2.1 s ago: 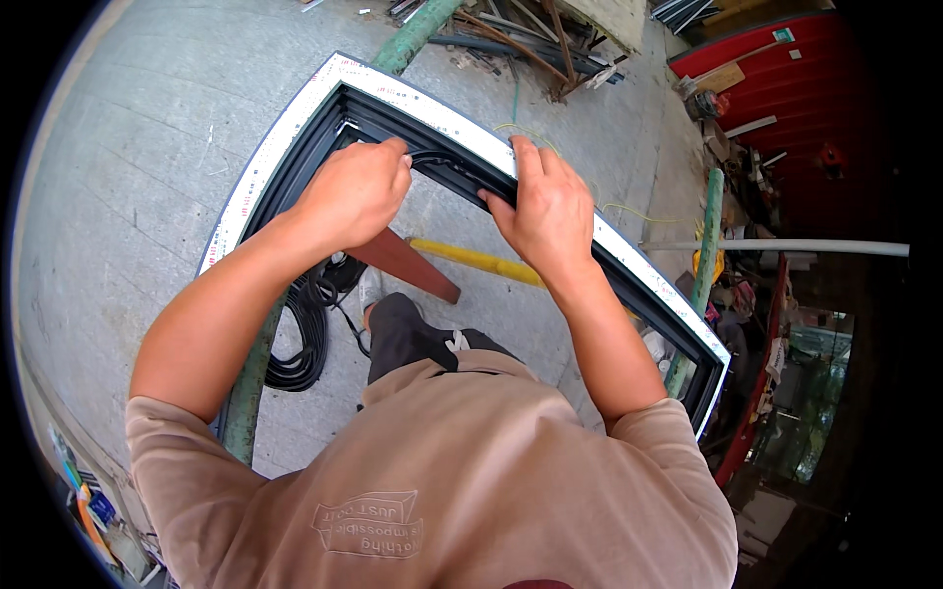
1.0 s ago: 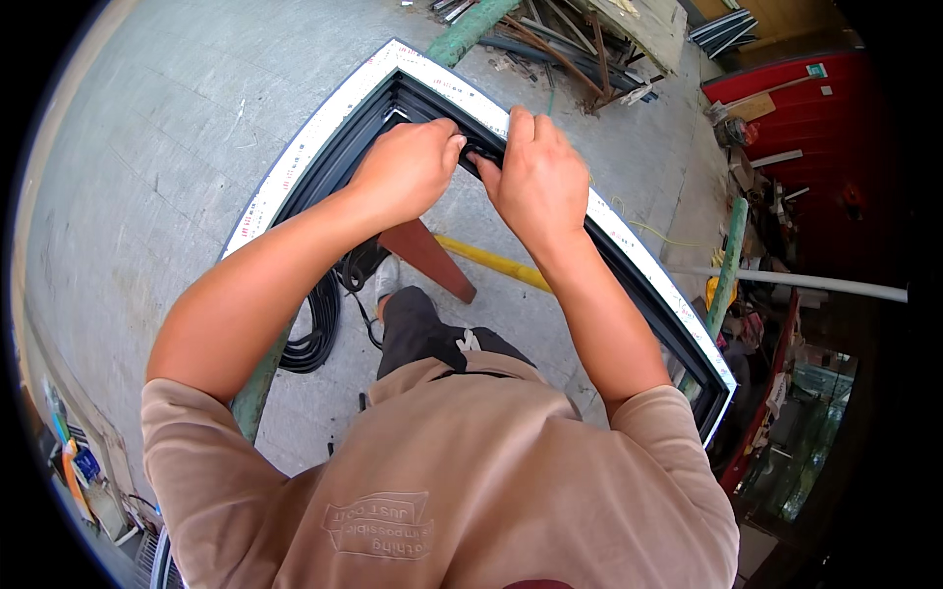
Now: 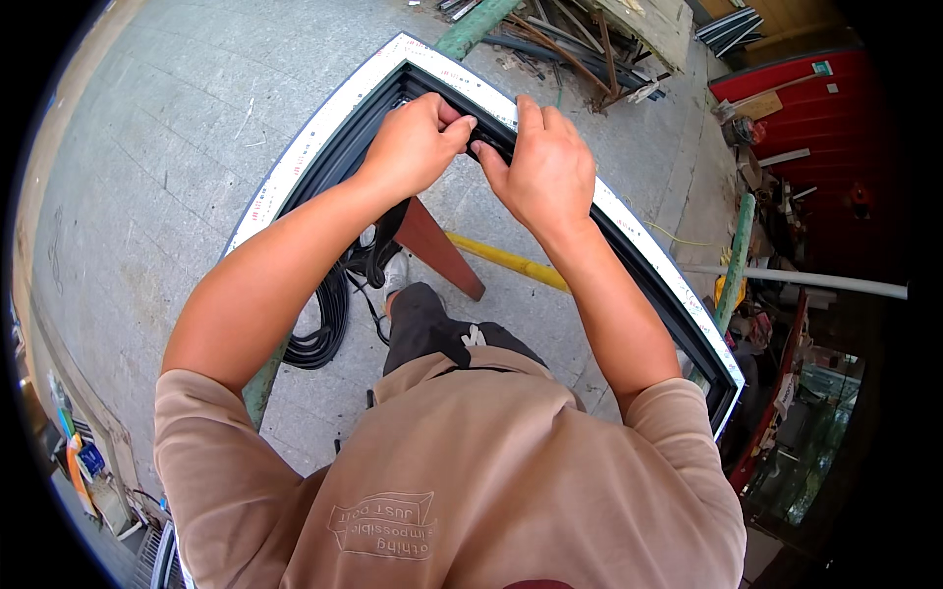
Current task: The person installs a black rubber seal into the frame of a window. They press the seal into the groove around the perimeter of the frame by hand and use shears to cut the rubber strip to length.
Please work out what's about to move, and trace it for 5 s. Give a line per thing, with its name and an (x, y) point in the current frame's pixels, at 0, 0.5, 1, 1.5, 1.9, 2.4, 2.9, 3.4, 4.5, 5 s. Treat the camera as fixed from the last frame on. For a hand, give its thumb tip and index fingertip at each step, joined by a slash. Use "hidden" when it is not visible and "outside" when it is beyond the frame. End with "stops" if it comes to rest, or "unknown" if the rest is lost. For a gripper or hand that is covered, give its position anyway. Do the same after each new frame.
black rubber seal strip: (477, 134) (483, 131) (476, 136) (477, 134) (476, 136) (478, 137) (474, 136) (468, 135) (416, 145) (414, 107)
left hand: (471, 124)/(449, 130) (474, 123)/(455, 126) (470, 122)/(453, 127) (469, 118)/(451, 127) (468, 118)/(450, 125) (467, 120)/(449, 127) (464, 123)/(448, 130) (464, 144)/(448, 136) (369, 215)/(355, 212) (389, 164)/(378, 124)
right hand: (485, 151)/(524, 105) (497, 134)/(527, 116) (492, 132)/(526, 127) (518, 166)/(548, 120) (554, 202)/(583, 147) (588, 238)/(599, 171) (511, 184)/(544, 110) (489, 152)/(500, 87) stops

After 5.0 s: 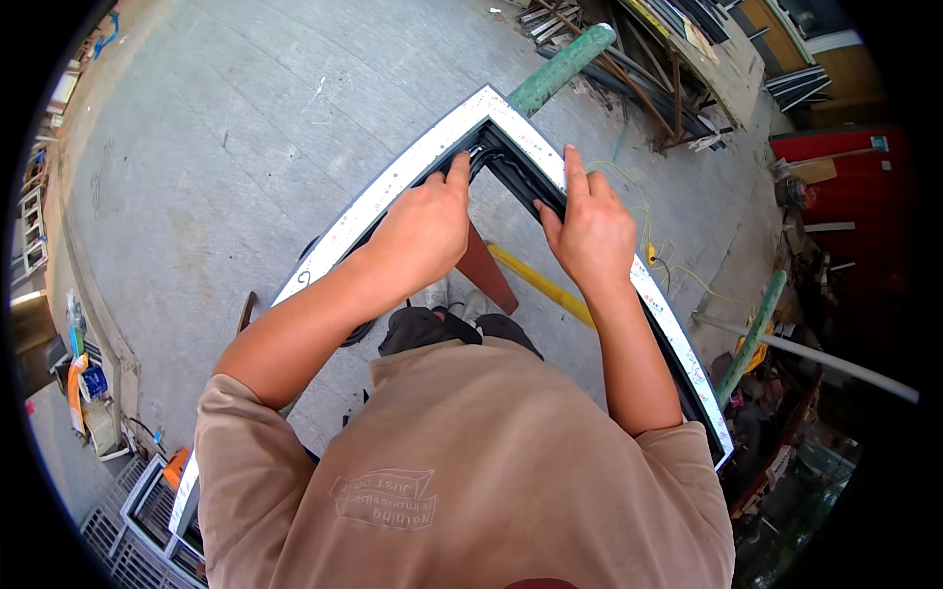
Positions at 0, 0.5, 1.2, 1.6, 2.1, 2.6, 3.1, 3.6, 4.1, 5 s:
black rubber seal strip: (488, 153) (497, 169) (503, 155) (503, 150) (503, 148) (505, 145) (505, 146) (503, 147) (499, 152) (461, 166)
left hand: (457, 204)/(452, 162) (462, 214)/(458, 181) (466, 194)/(468, 162) (477, 186)/(471, 154) (473, 185)/(473, 153) (486, 175)/(477, 152) (485, 177)/(476, 147) (483, 181)/(475, 150) (480, 188)/(472, 155) (438, 224)/(428, 190)
right hand: (544, 210)/(573, 151) (535, 202)/(572, 154) (538, 189)/(573, 145) (545, 174)/(574, 151) (531, 162)/(570, 161) (524, 151)/(570, 156) (527, 169)/(566, 156) (546, 188)/(568, 151) (507, 169)/(535, 104) (489, 160)/(517, 103)

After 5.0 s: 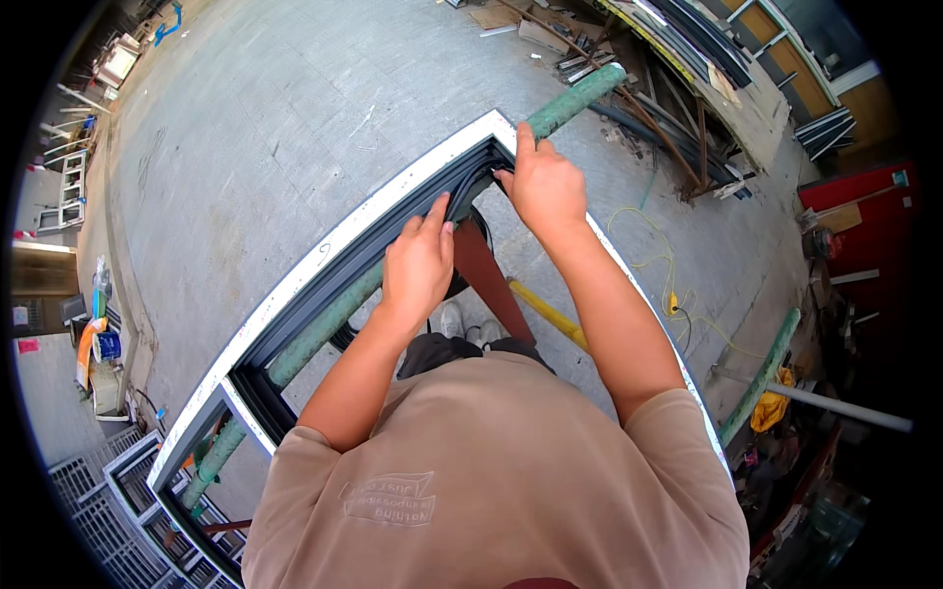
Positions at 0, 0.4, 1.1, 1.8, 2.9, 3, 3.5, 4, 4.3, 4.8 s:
black rubber seal strip: (474, 180) (472, 172) (483, 174) (466, 171) (424, 133) (435, 135) (433, 154) (460, 171) (465, 172) (470, 168)
black metal shears: hidden hidden hidden hidden outside outside outside (633, 403) (581, 359) (587, 323)
left hand: (449, 226)/(444, 198) (452, 209)/(450, 186) (458, 223)/(456, 194) (430, 209)/(431, 185) (418, 157)/(404, 136) (426, 159)/(409, 135) (423, 190)/(414, 164) (442, 211)/(433, 183) (447, 216)/(442, 185) (458, 199)/(452, 177)
right hand: (501, 179)/(527, 129) (504, 174)/(536, 135) (511, 178)/(536, 139) (500, 177)/(523, 140) outside outside outside (661, 387)/(643, 384) (585, 362)/(563, 349) (591, 383)/(560, 310)

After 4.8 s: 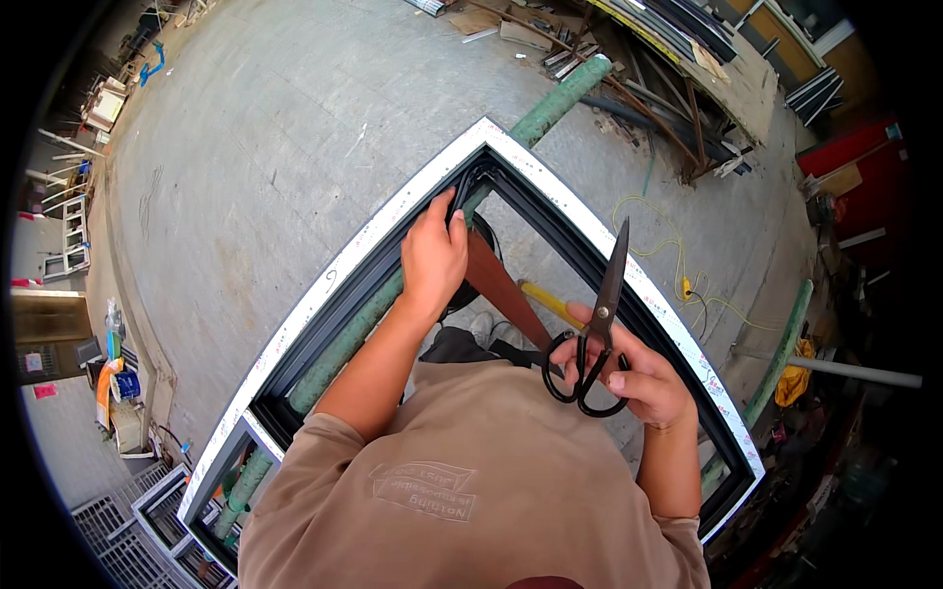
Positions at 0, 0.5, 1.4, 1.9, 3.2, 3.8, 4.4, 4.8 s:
black rubber seal strip: (466, 180) (460, 178) (462, 173) (465, 176) (479, 204) (479, 209) (478, 211) (475, 202)
black metal shears: (600, 324) (656, 207) (650, 220) (657, 219) (513, 303) (499, 308) (503, 310) (520, 318)
left hand: (458, 212)/(449, 190) (456, 205)/(444, 186) (469, 170)/(449, 184) (474, 167)/(454, 181) (472, 233)/(457, 227) (472, 241)/(460, 227) (473, 244)/(460, 233) (467, 230)/(462, 199)
right hand: (610, 384)/(572, 314) (699, 243)/(648, 206) (657, 255)/(646, 213) (664, 255)/(654, 215) (510, 321)/(516, 339) (488, 326)/(500, 339) (487, 327)/(512, 339) (515, 338)/(528, 352)

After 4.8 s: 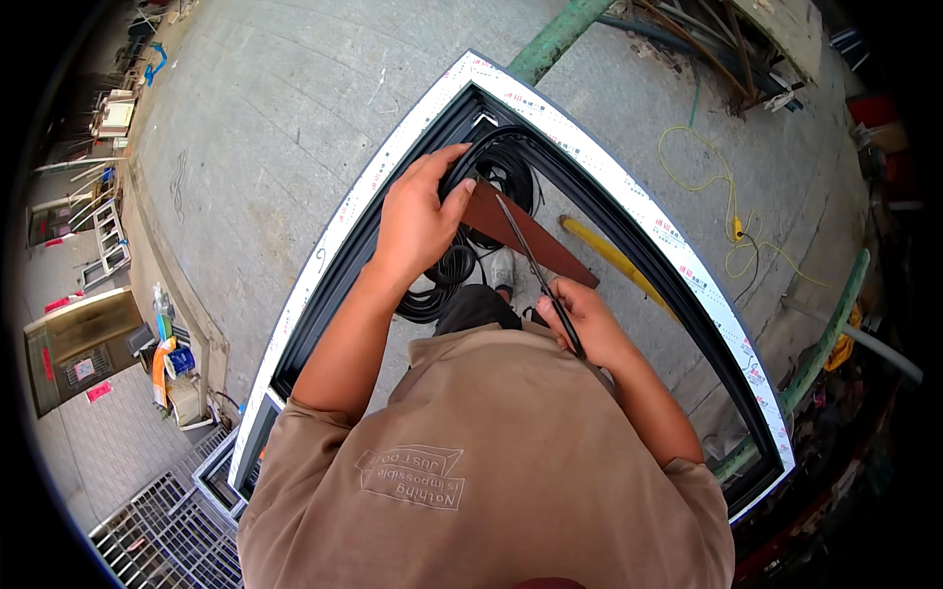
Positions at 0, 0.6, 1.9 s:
black rubber seal strip: (474, 150) (484, 175) (494, 179)
black metal shears: (539, 277) (554, 276) (571, 222)
left hand: (467, 183)/(458, 147) (445, 208)/(465, 175) (473, 208)/(487, 177)
right hand: (532, 301)/(549, 314) (557, 293)/(571, 316) (568, 240)/(629, 263)

